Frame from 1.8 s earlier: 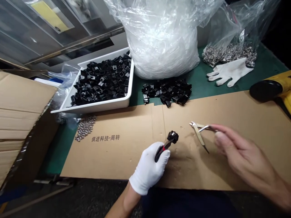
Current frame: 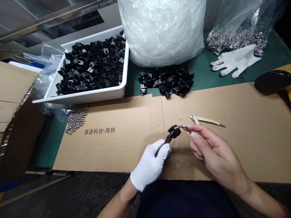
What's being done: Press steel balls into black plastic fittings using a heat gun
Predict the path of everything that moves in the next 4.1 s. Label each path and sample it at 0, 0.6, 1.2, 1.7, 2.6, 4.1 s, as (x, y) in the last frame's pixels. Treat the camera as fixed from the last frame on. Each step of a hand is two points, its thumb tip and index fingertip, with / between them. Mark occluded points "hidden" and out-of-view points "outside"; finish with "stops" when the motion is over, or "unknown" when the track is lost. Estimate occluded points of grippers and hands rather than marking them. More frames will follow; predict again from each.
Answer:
red and black pliers: (166, 141) (167, 141) (167, 138) (169, 141) (166, 144) (162, 152)
black plastic fitting: (175, 131) (172, 130) (171, 128) (173, 130) (173, 133) (174, 144)
bent metal hex key: (189, 130) (185, 131) (184, 129) (188, 132) hidden (189, 140)
left hand: (168, 144)/(166, 157) (168, 142)/(172, 156) (169, 140)/(173, 154) (170, 142)/(174, 158) (168, 144)/(171, 159) (164, 154)/(158, 163)
right hand: (194, 135)/(185, 129) (188, 133)/(180, 130) (186, 134)/(179, 130) (188, 138)/(182, 133) unknown

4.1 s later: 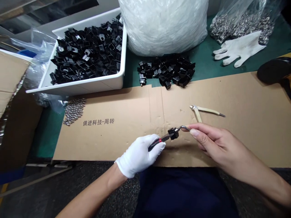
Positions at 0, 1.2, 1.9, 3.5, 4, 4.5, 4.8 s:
red and black pliers: (161, 140) (163, 153) (159, 148) (87, 148) (78, 146) (73, 90) (91, 95)
black plastic fitting: (173, 133) (173, 142) (166, 135) (84, 139) (69, 138) hidden hidden
bent metal hex key: (188, 130) (188, 130) (183, 128) (80, 113) (91, 111) (148, 118) (148, 120)
small steel ball insert: (176, 130) (175, 135) (171, 128) (78, 117) hidden hidden hidden
left hand: (163, 143)/(157, 151) (162, 147)/(162, 169) (156, 144)/(162, 161) (79, 156)/(99, 148) (73, 148)/(94, 143) (75, 96)/(71, 93) (90, 103)/(88, 98)
right hand: (191, 132)/(184, 131) (190, 129)/(180, 133) (184, 127)/(179, 133) (72, 118)/(80, 115) (83, 114)/(89, 116) (152, 121)/(150, 120) (151, 122)/(147, 125)

